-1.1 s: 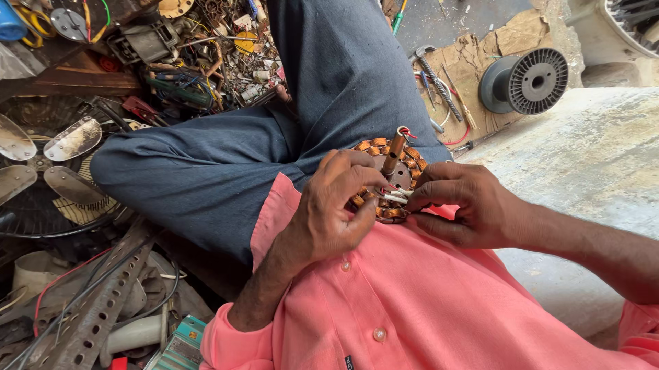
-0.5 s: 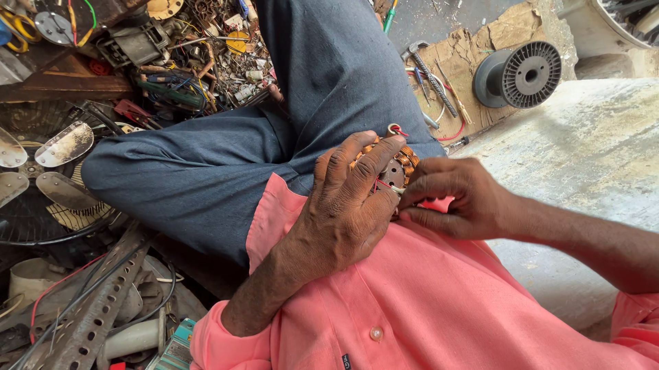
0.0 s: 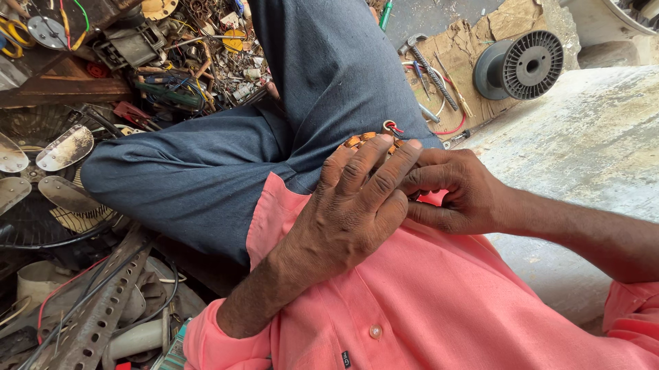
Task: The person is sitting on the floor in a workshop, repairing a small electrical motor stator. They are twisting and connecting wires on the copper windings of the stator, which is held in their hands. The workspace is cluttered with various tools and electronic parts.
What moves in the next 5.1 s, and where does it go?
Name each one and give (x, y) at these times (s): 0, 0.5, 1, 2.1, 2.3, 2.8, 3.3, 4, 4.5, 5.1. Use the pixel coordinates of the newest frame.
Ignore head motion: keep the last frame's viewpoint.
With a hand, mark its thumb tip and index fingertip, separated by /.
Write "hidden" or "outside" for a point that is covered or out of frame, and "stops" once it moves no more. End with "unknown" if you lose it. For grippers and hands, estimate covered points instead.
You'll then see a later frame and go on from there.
copper-wound motor stator with shaft: (383, 164) (377, 173) (387, 178) (231, 14) outside outside outside outside stops
left hand: (397, 208)/(392, 195) (348, 229)/(354, 198) (166, 309)/(159, 247) (111, 163)/(116, 137) (112, 158)/(122, 129) (98, 151)/(112, 116) (67, 198)/(63, 175) (187, 208)/(184, 209) (183, 195)/(180, 197) (167, 189)/(165, 190)
right hand: (405, 211)/(397, 194) (405, 219)/(399, 202) (397, 174)/(407, 151) outside outside outside outside (256, 87)/(241, 63) (257, 75)/(253, 65) (279, 89)/(284, 84)

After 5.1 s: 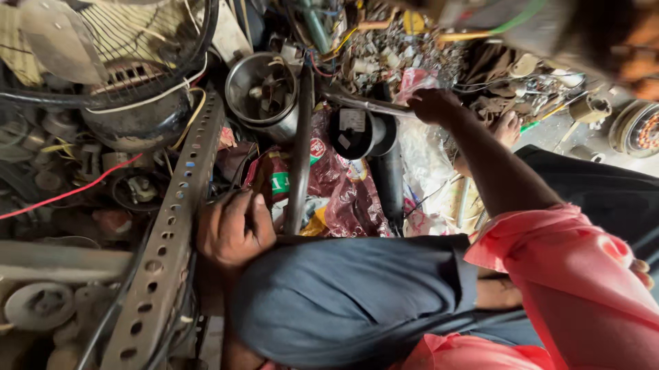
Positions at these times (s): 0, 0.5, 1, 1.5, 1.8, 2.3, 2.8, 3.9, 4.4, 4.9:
right hand: (408, 108)/(411, 103) (370, 83)/(352, 64) (439, 83)/(438, 70) (416, 53)/(416, 46) (403, 63)/(402, 50) (425, 72)/(417, 48) (430, 47)/(425, 29) (483, 45)/(475, 41) (452, 58)/(450, 57) (450, 59)/(446, 57)

